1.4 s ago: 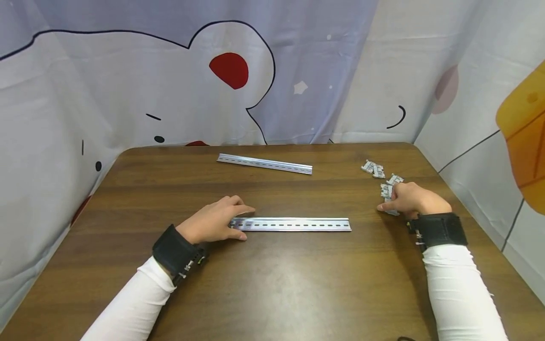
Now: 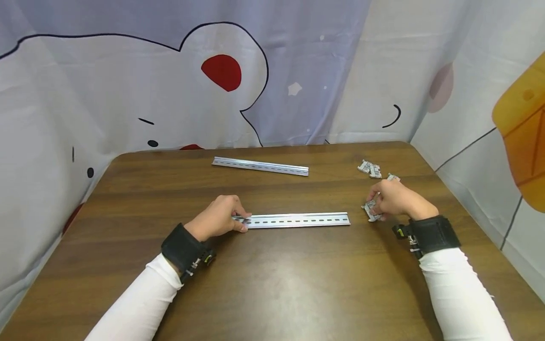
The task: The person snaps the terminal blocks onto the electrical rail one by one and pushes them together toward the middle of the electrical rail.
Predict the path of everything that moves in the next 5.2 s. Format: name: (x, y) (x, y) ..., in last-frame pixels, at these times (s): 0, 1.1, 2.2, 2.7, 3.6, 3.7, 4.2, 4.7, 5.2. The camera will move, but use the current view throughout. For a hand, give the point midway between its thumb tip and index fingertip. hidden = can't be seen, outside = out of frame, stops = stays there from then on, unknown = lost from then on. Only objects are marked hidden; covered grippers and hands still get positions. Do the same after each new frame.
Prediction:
gray terminal block: (371, 210) (348, 215) (347, 215) (345, 214) (334, 216) (332, 216) (315, 216) (297, 217) (284, 217)
right hand: (365, 207) (345, 211) (344, 209) (344, 213) (333, 212) (331, 212) (313, 213) (296, 213) (282, 214)

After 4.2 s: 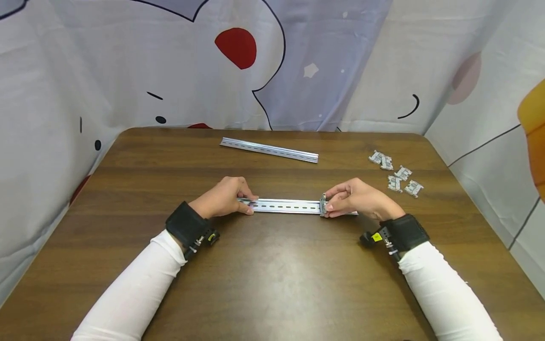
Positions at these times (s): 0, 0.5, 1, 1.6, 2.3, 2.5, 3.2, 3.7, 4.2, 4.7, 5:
gray terminal block: (324, 206) (306, 205) (292, 204) stops
right hand: (322, 202) (305, 201) (290, 201) (287, 201) (338, 198) (350, 196) (371, 183) (381, 182) (387, 184) (384, 188) (379, 189)

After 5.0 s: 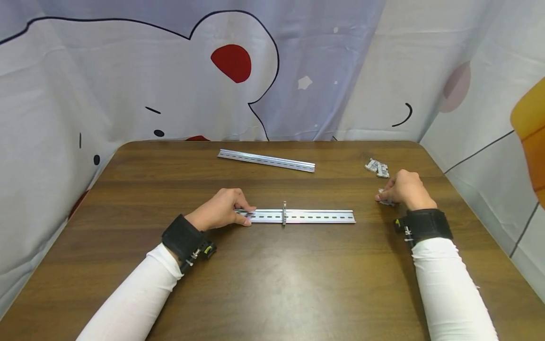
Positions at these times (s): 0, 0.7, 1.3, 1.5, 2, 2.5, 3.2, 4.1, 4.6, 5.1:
gray terminal block: (387, 199) (388, 196) (383, 204) (376, 207) (370, 210) (358, 215) (356, 214) (354, 216) (353, 214) (343, 214)
right hand: (375, 196) (380, 188) (376, 200) (370, 203) (363, 207) (353, 208) (349, 207) (344, 209) (349, 210) (339, 210)

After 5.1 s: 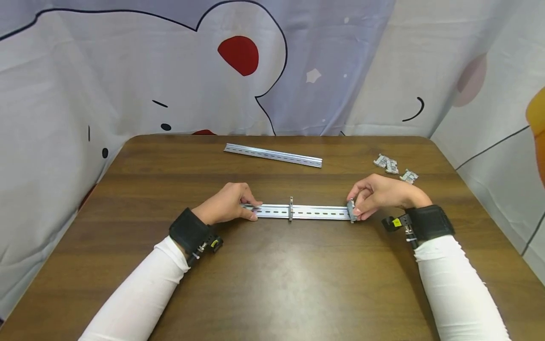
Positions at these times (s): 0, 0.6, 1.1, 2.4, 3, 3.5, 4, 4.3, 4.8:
gray terminal block: (351, 211) (328, 210) (315, 210) (294, 209) stops
right hand: (347, 208) (325, 206) (311, 205) (290, 204) (289, 204) (291, 200) (310, 195) (334, 189) (368, 181)

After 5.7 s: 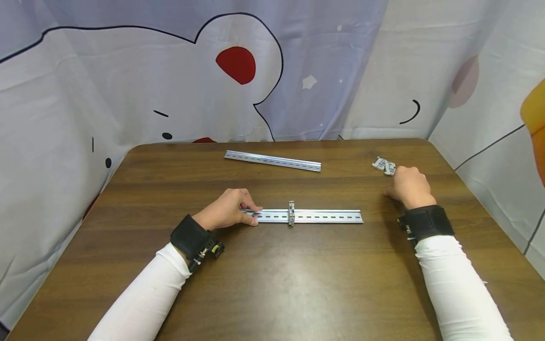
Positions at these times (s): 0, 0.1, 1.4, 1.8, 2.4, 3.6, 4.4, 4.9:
gray terminal block: hidden hidden (392, 203) (385, 212) (378, 217) (360, 216) stops
right hand: (387, 187) (383, 188) (384, 196) (377, 207) (371, 211) (358, 204) (350, 206) (355, 209)

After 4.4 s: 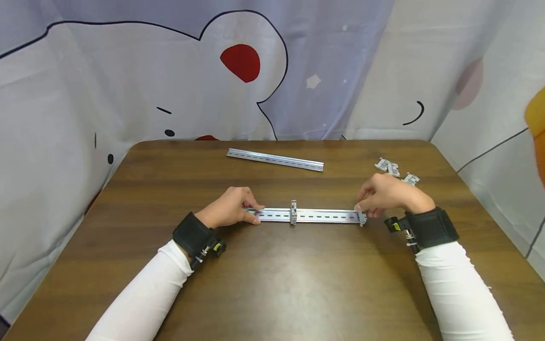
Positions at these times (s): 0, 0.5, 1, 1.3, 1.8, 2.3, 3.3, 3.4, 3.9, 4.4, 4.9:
gray terminal block: (361, 216) (361, 214) (355, 214) (349, 213) (333, 213) (322, 213) (299, 212) stops
right hand: (353, 207) (357, 210) (351, 210) (345, 209) (330, 208) (318, 208) (296, 208) (295, 208) (294, 208) (293, 207) (335, 215)

